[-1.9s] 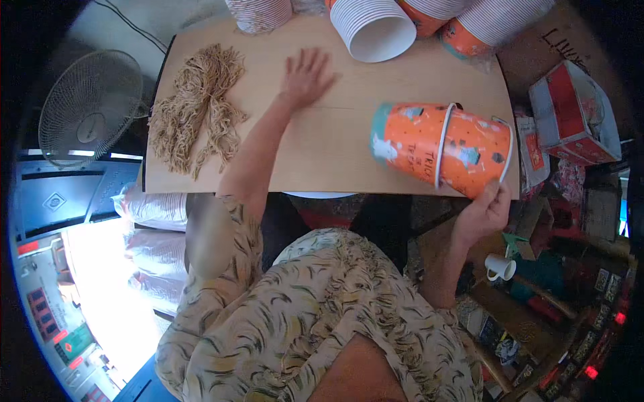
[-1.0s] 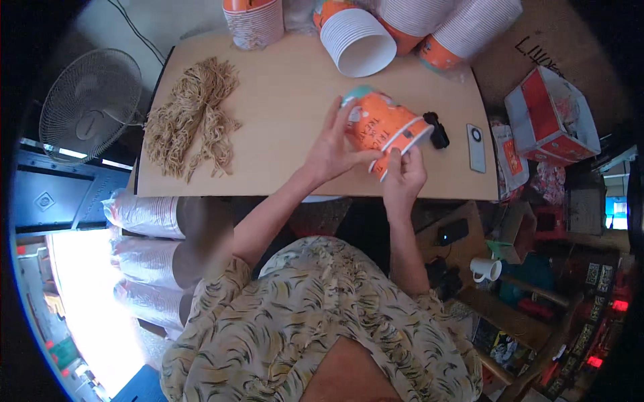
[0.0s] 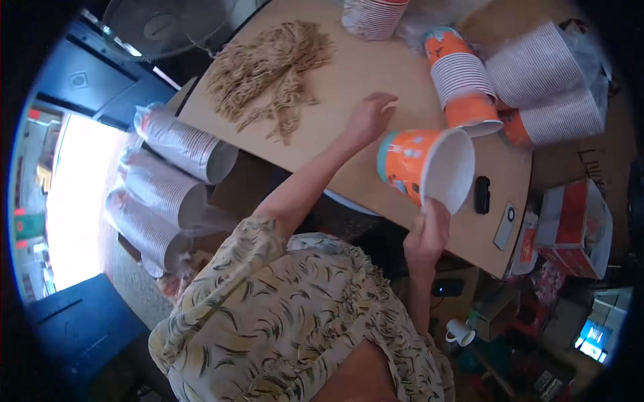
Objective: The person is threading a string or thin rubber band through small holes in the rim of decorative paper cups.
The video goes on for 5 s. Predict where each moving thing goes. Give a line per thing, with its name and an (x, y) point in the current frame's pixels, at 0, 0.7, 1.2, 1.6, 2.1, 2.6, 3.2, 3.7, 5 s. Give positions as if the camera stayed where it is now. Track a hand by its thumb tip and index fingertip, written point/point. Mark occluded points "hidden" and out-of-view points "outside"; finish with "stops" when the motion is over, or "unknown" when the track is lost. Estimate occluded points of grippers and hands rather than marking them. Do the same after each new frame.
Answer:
orange trick-or-treat paper cup: (428, 167) (386, 143) stops
piece of tan string: hidden hidden (282, 108) (323, 186) (338, 214) (338, 203) (333, 210) (368, 220) (390, 237)
left hand: (397, 111)/(395, 96) (287, 99)/(285, 95) (283, 109)/(280, 108) (321, 188)/(318, 184) (336, 212)/(343, 213) (334, 212)/(333, 215) (331, 203)/(341, 192) (364, 220)/(366, 222) (341, 122)/(355, 116)
right hand: (423, 211)/(426, 193) (347, 225)/(347, 218) (336, 224)/(335, 218) (342, 184)/(326, 182) (335, 221)/(332, 226) (342, 215)/(339, 204) (346, 208)/(336, 210) (370, 227)/(364, 230) (394, 220)/(393, 220)

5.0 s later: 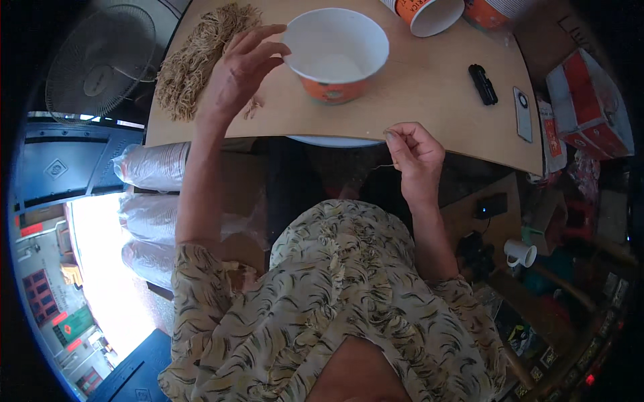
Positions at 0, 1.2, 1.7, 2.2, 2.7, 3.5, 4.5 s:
piece of tan string: (394, 156) (376, 128) (365, 118) (352, 101) (356, 96) (382, 92) (416, 86)
left hand: (278, 57)/(287, 43) (313, 99)/(312, 82) (341, 102)/(334, 90) (340, 97)/(337, 91) (341, 87)/(348, 82) (367, 108)/(380, 78) (412, 85)/(409, 98)
right hand: (389, 134)/(389, 134) (371, 120)/(372, 122) (358, 115)/(363, 116) (349, 103)/(354, 105) (352, 102)/(356, 102) (381, 89)/(377, 86) (428, 89)/(422, 77)

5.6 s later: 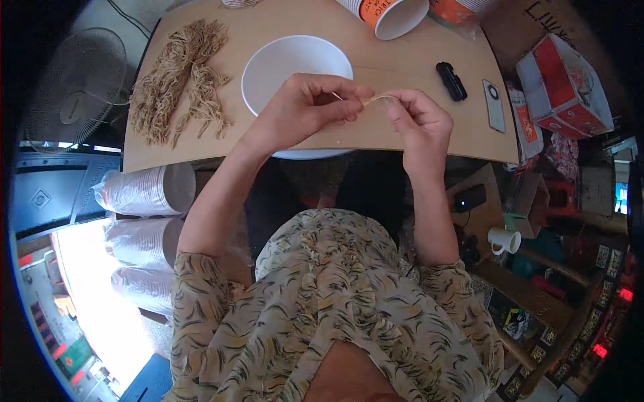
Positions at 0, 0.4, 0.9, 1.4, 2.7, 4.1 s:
piece of tan string: (380, 96) (365, 100) (367, 101) (370, 96) (374, 110) (361, 95)
left hand: (355, 109)/(367, 95) (355, 109)/(363, 90) (354, 111)/(359, 98) (349, 110)/(353, 101) (352, 108)/(359, 92) (347, 106)/(350, 98)
right hand: (386, 101)/(383, 96) (371, 101)/(369, 99) (368, 106)/(366, 101) (374, 100)/(375, 95) (367, 104)/(366, 104) (362, 98)/(357, 101)

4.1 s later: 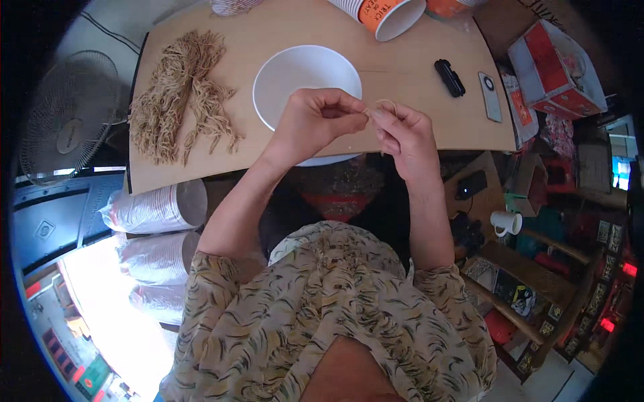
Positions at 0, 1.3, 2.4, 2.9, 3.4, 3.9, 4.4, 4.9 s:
piece of tan string: (374, 109) (371, 115) (368, 117) (374, 116) (375, 115) (397, 134) (406, 142) (419, 128)
left hand: (361, 120)/(363, 111) (358, 112)/(357, 105) (360, 121)/(360, 111) (358, 124)/(366, 105) (354, 128)/(362, 105) (379, 137)/(383, 124) (385, 150)/(390, 138) (356, 128)/(358, 120)
right hand: (376, 112)/(370, 114) (374, 106)/(368, 104) (370, 107)/(365, 111) (387, 104)/(380, 107) (390, 102)/(383, 107) (401, 138)/(402, 138) (408, 142)/(409, 144) (452, 141)/(450, 141)

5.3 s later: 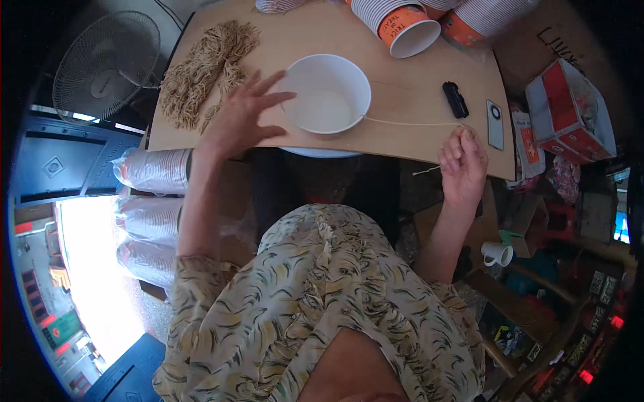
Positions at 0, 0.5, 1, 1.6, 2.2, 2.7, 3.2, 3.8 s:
orange trick-or-treat paper cup: (326, 94) (312, 77) (301, 85) (301, 85) (301, 85) (301, 86) (304, 88) (310, 92)
piece of tan string: (428, 125) (388, 108) (373, 92) (343, 94) (340, 108) (340, 104) (347, 93) (350, 83)
left hand: (283, 129)/(297, 94) (333, 118)/(328, 112) (354, 159)/(359, 154) (337, 164)/(337, 158) (321, 163)/(320, 158) (297, 120)/(297, 114) (304, 121)/(306, 115) (318, 133)/(319, 127)
right hand: (470, 133)/(458, 131) (407, 126)/(392, 130) (393, 108)/(386, 107) (348, 163)/(346, 151) (343, 164)/(346, 161) (327, 138)/(331, 136) stops

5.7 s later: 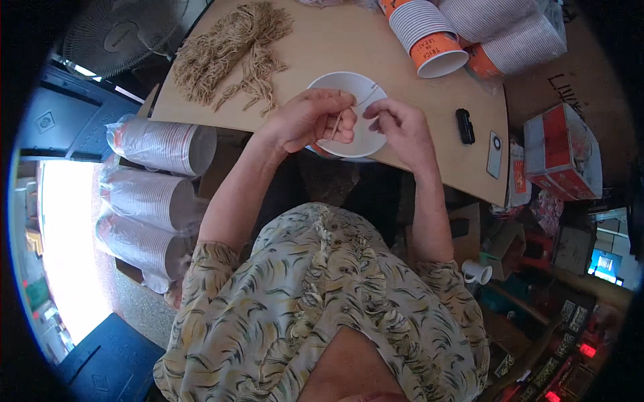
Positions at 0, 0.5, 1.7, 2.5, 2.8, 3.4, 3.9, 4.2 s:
left hand: (348, 96)/(353, 112) (354, 86)/(357, 102) (353, 112)/(357, 119) (347, 112)/(347, 95) (344, 114)/(345, 103) (340, 112)/(342, 106) (342, 111)/(343, 102) (338, 108)/(336, 103)
right hand: (381, 111)/(371, 105) (366, 102)/(364, 87) (384, 106)/(380, 100) (361, 99)/(359, 102) (361, 97)/(358, 100) (360, 97)/(355, 99) (356, 102)/(353, 106) (364, 95)/(357, 94)

